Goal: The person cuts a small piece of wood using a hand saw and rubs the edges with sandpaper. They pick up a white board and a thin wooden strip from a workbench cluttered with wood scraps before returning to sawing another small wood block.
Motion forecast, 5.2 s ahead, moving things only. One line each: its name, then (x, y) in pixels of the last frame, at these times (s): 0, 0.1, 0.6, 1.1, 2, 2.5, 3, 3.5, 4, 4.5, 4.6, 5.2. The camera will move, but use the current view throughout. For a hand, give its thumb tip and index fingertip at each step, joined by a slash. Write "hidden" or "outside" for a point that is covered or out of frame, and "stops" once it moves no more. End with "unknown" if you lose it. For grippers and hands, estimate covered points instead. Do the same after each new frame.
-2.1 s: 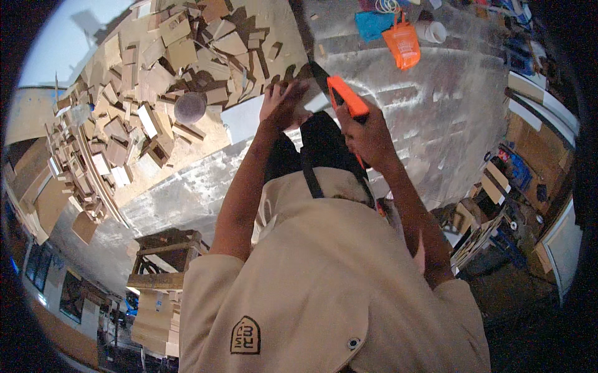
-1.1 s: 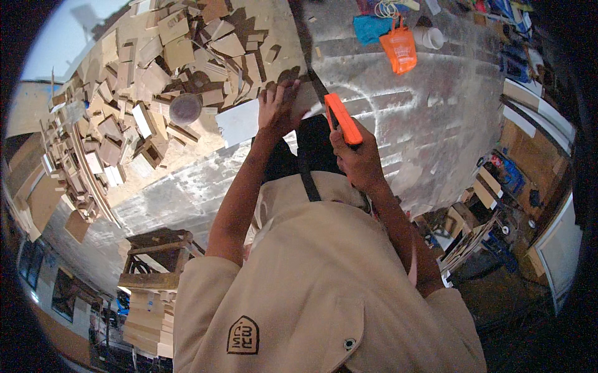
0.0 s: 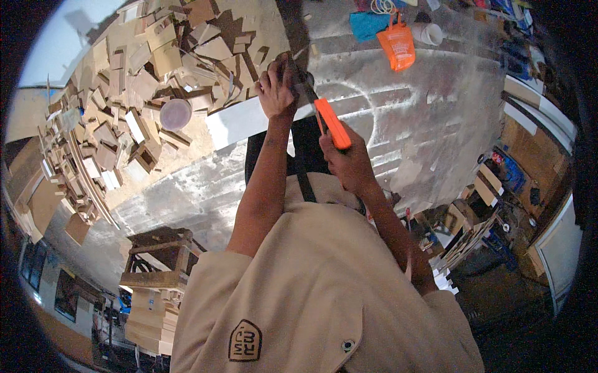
hand saw with orange handle: (323, 110) (326, 114) (326, 124) (330, 126) (333, 124) (333, 125) (335, 134) (344, 147) (353, 154) (347, 148) (347, 148) (355, 159)
right hand: (320, 136)/(325, 138) (324, 145)/(329, 147) (325, 157)/(330, 158) (328, 160)/(334, 159) (332, 157)/(334, 155) (329, 162)/(334, 160) (334, 173)/(340, 176) (343, 185)/(351, 188) (350, 194)/(356, 192) (345, 189)/(349, 184) (345, 191)/(349, 184) (352, 206)/(355, 193)

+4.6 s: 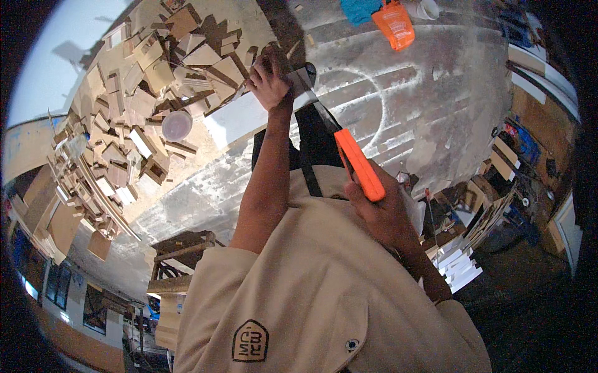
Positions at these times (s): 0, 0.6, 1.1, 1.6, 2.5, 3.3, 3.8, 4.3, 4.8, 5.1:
hand saw with orange handle: (345, 140) (353, 151) (341, 145) (344, 142) (343, 139) (381, 171) (345, 77) (311, 77) (306, 75) (305, 74)
right hand: (347, 185)/(352, 177) (355, 200)/(358, 186) (344, 191)/(346, 176) (347, 185)/(349, 177) (345, 184)/(349, 174) (391, 217)/(397, 210) (331, 89)/(331, 89) (306, 91)/(308, 94) (305, 91)/(304, 94) (301, 92)/(302, 93)

